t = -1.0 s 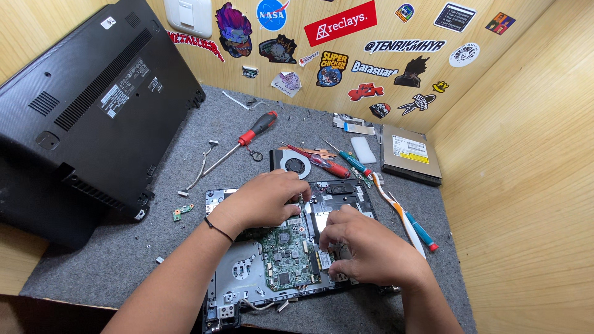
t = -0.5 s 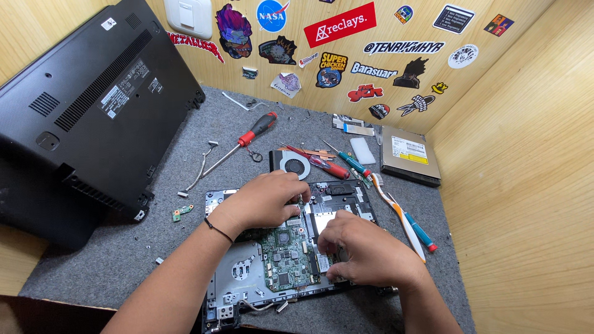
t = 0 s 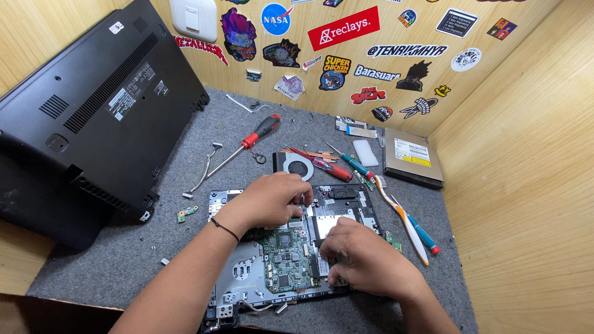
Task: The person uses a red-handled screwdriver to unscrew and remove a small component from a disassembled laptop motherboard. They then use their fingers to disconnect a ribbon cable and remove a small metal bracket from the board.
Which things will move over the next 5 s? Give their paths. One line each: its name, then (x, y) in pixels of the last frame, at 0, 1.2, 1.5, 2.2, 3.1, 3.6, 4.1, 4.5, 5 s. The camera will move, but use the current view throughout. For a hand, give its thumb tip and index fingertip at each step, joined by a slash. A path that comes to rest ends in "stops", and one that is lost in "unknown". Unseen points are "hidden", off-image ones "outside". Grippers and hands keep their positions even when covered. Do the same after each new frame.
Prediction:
thin antenna wire: hidden hidden hidden (352, 252) (346, 248) (345, 250) (342, 246) (346, 245) (353, 265)
left hand: (300, 215)/(305, 205) (300, 215)/(304, 205) (299, 215)/(304, 206) (299, 223)/(307, 206) (330, 243)/(337, 240) (340, 264)/(338, 261) (335, 239)/(339, 241) (350, 256)/(348, 238) (342, 271)/(340, 266)
right hand: (328, 286)/(330, 266) (330, 277)/(324, 257) (331, 255)/(322, 250) (360, 251)/(363, 247) (349, 242)/(355, 245) (347, 242)/(349, 250) (344, 244)/(343, 254) (348, 239)/(347, 249) (349, 232)/(343, 221)

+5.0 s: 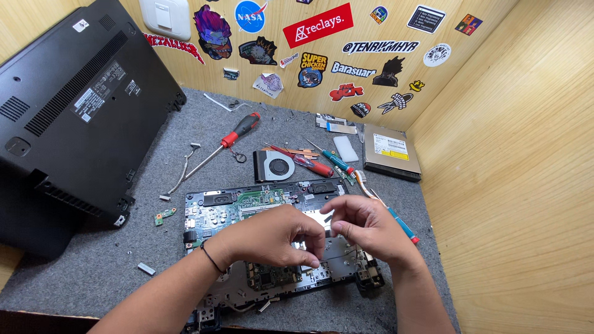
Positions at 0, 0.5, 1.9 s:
thin antenna wire: (334, 258) (316, 262) (323, 241)
left hand: (323, 264)/(321, 259) (300, 270)/(309, 268) (316, 250)/(318, 236)
right hand: (330, 226)/(324, 215) (322, 259)/(316, 258) (314, 254)/(317, 254)

